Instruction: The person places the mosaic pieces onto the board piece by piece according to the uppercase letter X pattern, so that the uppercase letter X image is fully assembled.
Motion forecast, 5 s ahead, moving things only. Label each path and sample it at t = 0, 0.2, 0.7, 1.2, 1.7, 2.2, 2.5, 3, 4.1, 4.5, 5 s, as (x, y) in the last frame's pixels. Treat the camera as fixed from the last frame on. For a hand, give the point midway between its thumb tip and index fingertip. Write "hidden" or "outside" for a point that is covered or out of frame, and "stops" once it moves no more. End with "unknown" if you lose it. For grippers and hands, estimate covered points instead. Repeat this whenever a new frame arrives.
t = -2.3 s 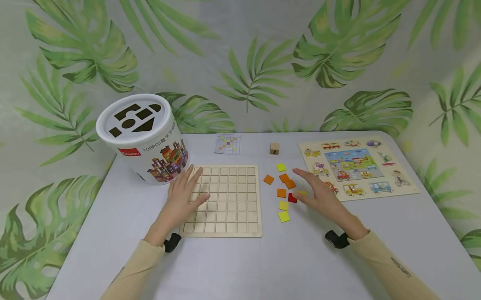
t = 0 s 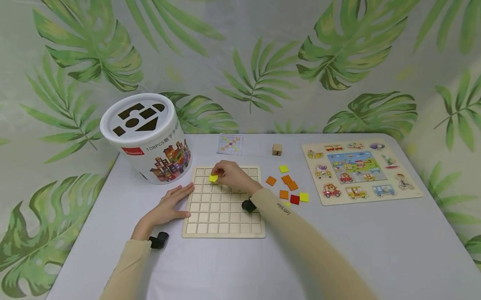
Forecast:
orange square mosaic tile: (271, 181) (271, 181) (271, 181) (271, 181) (271, 181) (270, 180) (261, 176) (244, 179) stops
yellow square mosaic tile: (283, 168) (283, 168) (283, 168) (283, 168) (283, 168) (283, 168) (283, 168) (283, 168) (285, 169) (285, 169) (258, 173)
right hand: (219, 178) (214, 178) (214, 178) (256, 169) (277, 178) (273, 181) (262, 176) (248, 178) (289, 169) (289, 170) (262, 173)

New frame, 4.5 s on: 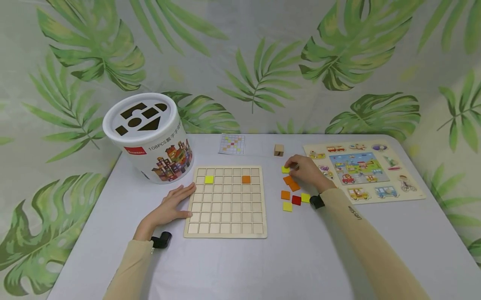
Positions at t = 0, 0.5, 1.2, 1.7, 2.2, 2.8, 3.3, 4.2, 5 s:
yellow square mosaic tile: (286, 169) (259, 174) (218, 188) stops
orange square mosaic tile: (289, 180) (289, 180) (289, 180) (289, 180) (288, 180) (287, 179) (259, 180) (237, 188) (236, 188)
right hand: (291, 170) (263, 174) (223, 188) (224, 186) (275, 175) (286, 181) (260, 181) (242, 186) (297, 191)

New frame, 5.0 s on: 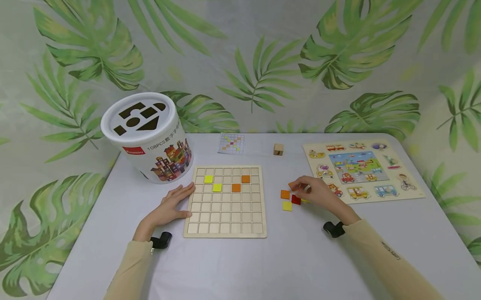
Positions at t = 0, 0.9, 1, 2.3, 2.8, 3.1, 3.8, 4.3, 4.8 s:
red square mosaic tile: (296, 199) (291, 193) (286, 192) (227, 196) stops
right hand: (296, 191) (293, 194) (289, 193) (229, 196) (229, 196) (245, 191) (304, 196) (299, 196) (287, 194)

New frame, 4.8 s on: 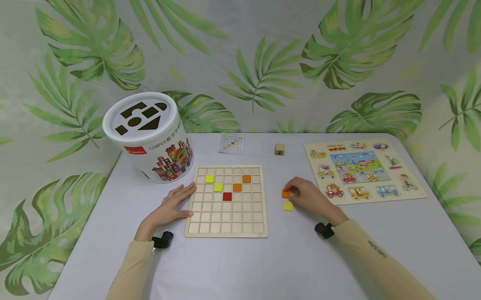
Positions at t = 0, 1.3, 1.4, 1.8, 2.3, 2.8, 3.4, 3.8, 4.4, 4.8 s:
orange square mosaic tile: (286, 193) (218, 206) stops
yellow square mosaic tile: (289, 206) (289, 206) (289, 206) (289, 206) (288, 206) (288, 206) (278, 203) (250, 203) (236, 205) (237, 206)
right hand: (288, 194) (221, 205) (220, 206) (221, 206) (263, 196) (287, 205) (278, 203) (252, 203) (239, 206) (251, 199)

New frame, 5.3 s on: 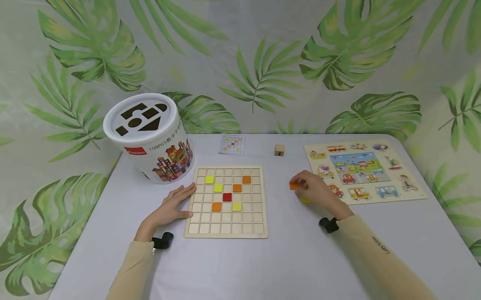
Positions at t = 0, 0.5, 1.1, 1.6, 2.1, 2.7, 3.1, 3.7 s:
orange square mosaic tile: (294, 186) (290, 186) (251, 198) (214, 213) (205, 218) stops
right hand: (295, 186) (293, 186) (253, 198) (217, 212) (210, 217) (220, 207) (279, 194) (308, 197)

